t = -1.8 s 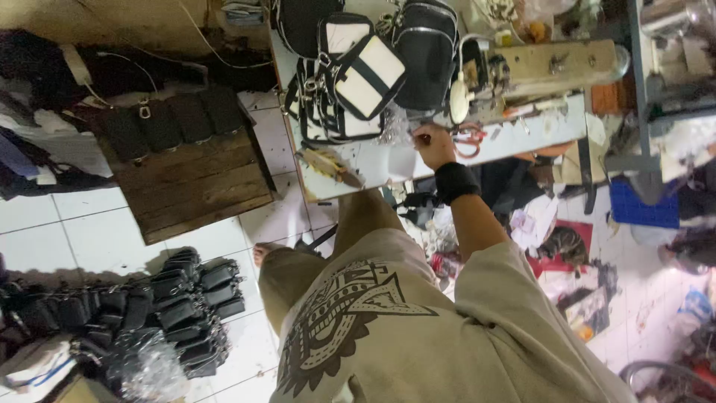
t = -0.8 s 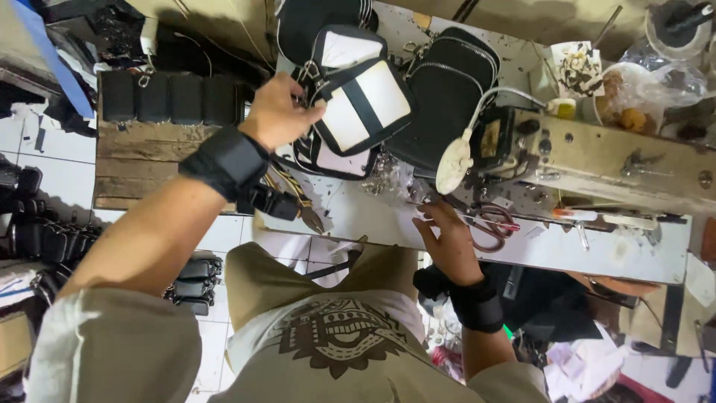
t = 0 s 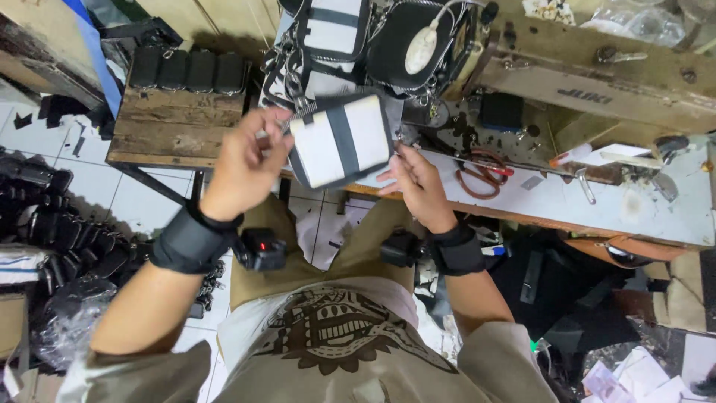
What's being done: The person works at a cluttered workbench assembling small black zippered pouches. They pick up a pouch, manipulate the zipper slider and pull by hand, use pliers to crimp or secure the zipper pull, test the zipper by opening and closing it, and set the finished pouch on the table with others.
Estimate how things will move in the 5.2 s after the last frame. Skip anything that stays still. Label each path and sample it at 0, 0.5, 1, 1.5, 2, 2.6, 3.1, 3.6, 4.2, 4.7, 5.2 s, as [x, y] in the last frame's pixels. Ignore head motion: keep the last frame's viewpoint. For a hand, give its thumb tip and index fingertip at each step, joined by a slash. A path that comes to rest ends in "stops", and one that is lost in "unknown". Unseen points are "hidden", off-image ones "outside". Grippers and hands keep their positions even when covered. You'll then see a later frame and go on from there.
black zippered pouch with white lining: [341, 140] [331, 154] [325, 133] [321, 127] [306, 78] [306, 49] [326, 87] [330, 138] [335, 131] [333, 67] [356, 185]
left hand: [287, 138]/[288, 122] [289, 160]/[289, 152] [289, 153]/[288, 145] [285, 147]/[283, 141] [285, 125]/[284, 118] [284, 99]/[284, 96] [295, 127]/[293, 125] [294, 152]/[292, 150] [300, 153]/[300, 146] [294, 129]/[296, 122] [319, 206]/[307, 184]
right hand: [394, 164]/[392, 147] [379, 172]/[379, 162] [374, 150]/[380, 141] [374, 137]/[381, 130] [358, 139]/[368, 128] [366, 110]/[376, 100] [373, 139]/[381, 131] [376, 168]/[385, 159] [382, 166]/[385, 157] [385, 147]/[384, 138] [410, 186]/[410, 198]

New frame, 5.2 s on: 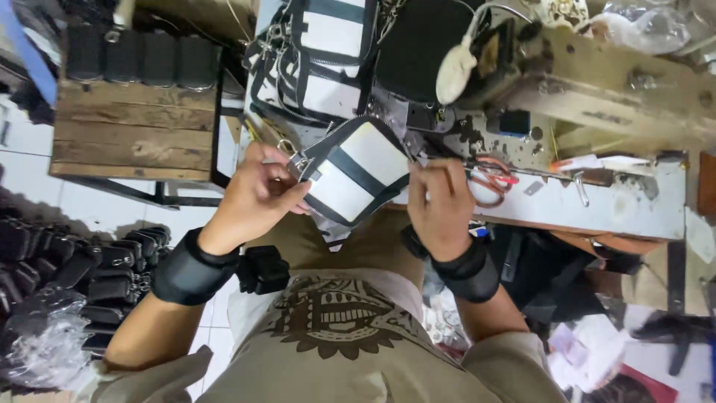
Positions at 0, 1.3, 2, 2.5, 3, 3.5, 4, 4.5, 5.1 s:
black zippered pouch with white lining: [354, 171] [347, 136] [357, 155] [354, 166] [365, 157] [361, 176] [356, 171] [358, 172] [360, 179]
left hand: [301, 188]/[285, 159] [306, 105]/[298, 104] [333, 151]/[345, 121] [326, 155]/[346, 130] [325, 163]/[322, 169] [356, 229]/[370, 191] [364, 204]/[375, 148] [367, 204]/[380, 146] [357, 197]/[372, 162]
right hand: [415, 164]/[417, 180] [392, 168]/[398, 155] [375, 176]/[381, 139] [373, 159]/[387, 150] [396, 154]/[410, 157] [367, 184]/[385, 176] [384, 175]/[393, 166] [368, 177]/[373, 166] [393, 175]/[400, 139]

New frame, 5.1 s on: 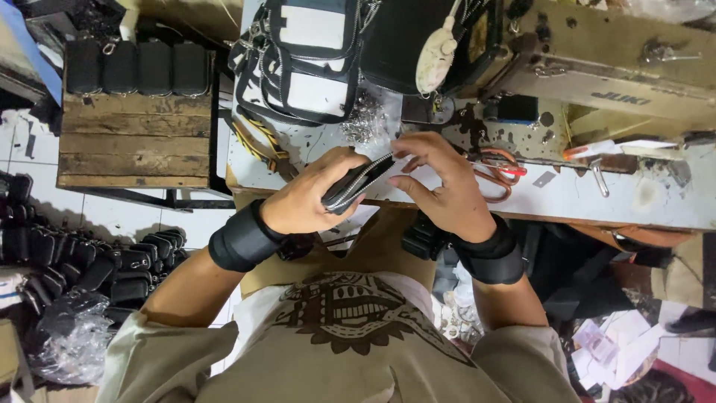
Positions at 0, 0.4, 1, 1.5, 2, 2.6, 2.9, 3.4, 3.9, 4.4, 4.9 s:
black zippered pouch with white lining: [358, 182] [355, 190] [347, 175] [350, 176] [350, 176] [353, 180] [348, 173] [340, 182] [334, 188] stops
metal zipper slider with black pull tab: hidden hidden hidden hidden [407, 145] [381, 188] [378, 183] [377, 171] [363, 161] [354, 156] [352, 152]
left hand: [357, 201]/[369, 164] [357, 206]/[371, 168] [355, 191]/[359, 157] [360, 194]/[362, 155] [362, 194]/[360, 152] [376, 195]/[370, 163] [346, 154]/[347, 157] [356, 168]/[354, 162] [354, 171]/[350, 154] [354, 167]/[353, 158] [349, 167]/[352, 152]
right hand: [391, 176]/[393, 139] [389, 175]/[385, 161] [434, 163]/[434, 154] [412, 145]/[406, 137] [411, 155]/[407, 148] [384, 172]/[381, 169] [382, 171]/[379, 170] [385, 167]/[380, 169] [377, 170]/[378, 160] [362, 157]/[357, 146] [358, 150]/[352, 139]

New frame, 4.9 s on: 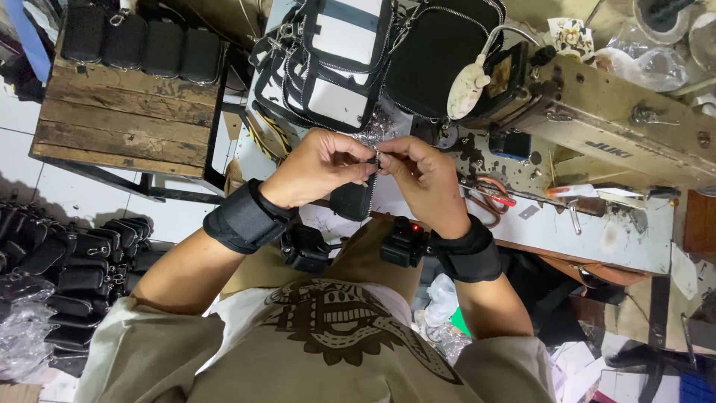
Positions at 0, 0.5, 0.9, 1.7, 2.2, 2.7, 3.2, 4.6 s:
black zippered pouch with white lining: [354, 193] [350, 192] [350, 192] [358, 182] [366, 183] [366, 186] [362, 190] [361, 185]
metal zipper slider with black pull tab: [377, 159] [373, 160] [370, 161] [373, 167] [369, 169] [369, 172] [369, 175] [367, 179]
left hand: [370, 173]/[373, 159] [369, 165]/[369, 157] [362, 159]/[363, 159] [365, 169]/[365, 172] [359, 166]/[363, 170] [362, 168]/[364, 172] [365, 175]/[364, 177] [361, 170]/[361, 175]
right hand: [383, 158]/[379, 147] [378, 160]/[373, 150] [382, 165]/[378, 157] [387, 169]/[379, 168] [371, 174]/[375, 174] [367, 177]/[371, 178] [365, 178]/[371, 183] [368, 185]/[372, 193]

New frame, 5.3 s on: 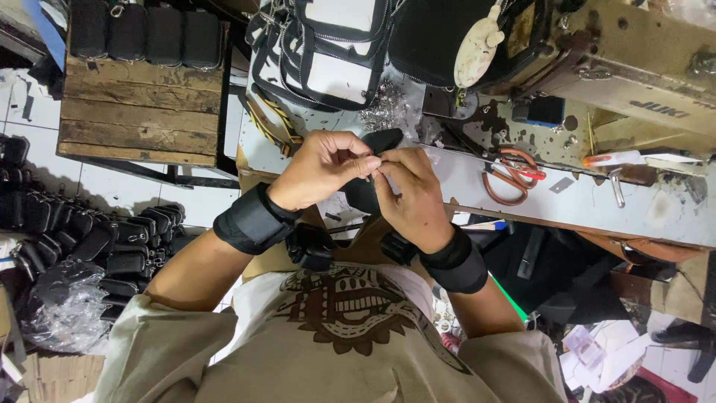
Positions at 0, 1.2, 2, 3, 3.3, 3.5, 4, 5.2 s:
black zippered pouch with white lining: [366, 174] [352, 184] [347, 183] [350, 186] [351, 181] [355, 157] [357, 166] [370, 175]
metal zipper slider with black pull tab: [376, 165] [389, 153] [384, 157] [372, 174] [373, 168] [362, 196] [350, 210] hidden
thin red-handled screwdriver: [511, 168] [513, 175] [509, 186] [506, 192] [509, 189] [489, 208] [482, 215] [500, 218]
left hand: [375, 165]/[374, 161] [366, 142]/[365, 156] [365, 144]/[364, 158] [368, 146]/[368, 158] [376, 146]/[372, 158] [367, 107]/[358, 126] [374, 117]/[364, 127] [379, 218]/[396, 139]
right hand: [375, 167]/[378, 171] [437, 149]/[434, 155] [415, 158]/[401, 158] [373, 172]/[396, 183] [371, 171]/[398, 181] [363, 190]/[386, 198] [358, 198]/[382, 202] [378, 183]/[398, 190]

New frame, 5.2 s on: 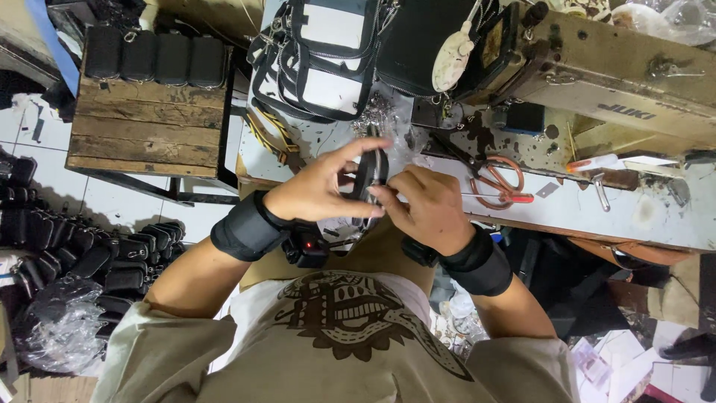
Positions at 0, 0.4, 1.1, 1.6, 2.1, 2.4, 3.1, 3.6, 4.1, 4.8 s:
black zippered pouch with white lining: [370, 177] [370, 183] [362, 187] [362, 191] [358, 196] [360, 197] [360, 199] [350, 194] [347, 196] [350, 187]
metal zipper slider with black pull tab: hidden hidden hidden [381, 162] [373, 165] [369, 166] [374, 167] [377, 167] [372, 174] [364, 193]
thin red-handled screwdriver: [488, 196] [493, 189] [492, 181] [447, 187] [447, 187] [447, 187] [447, 187] [448, 191] [480, 175] [476, 188]
left hand: [379, 217]/[394, 144] [378, 241]/[381, 128] [380, 168]/[391, 158] [372, 163]/[369, 152] [371, 159]/[367, 170] [366, 156]/[367, 167] [371, 166]/[369, 172] [361, 168]/[363, 174] [360, 172]/[362, 180] [363, 153]/[363, 166]
right hand: [379, 184]/[397, 191] [385, 164]/[412, 178] [385, 158]/[409, 176] [378, 172]/[388, 174] [369, 171]/[378, 178] [371, 174]/[377, 185] [370, 172]/[377, 184] [395, 182]/[397, 178] [382, 172]/[387, 178] [362, 191]/[381, 199]

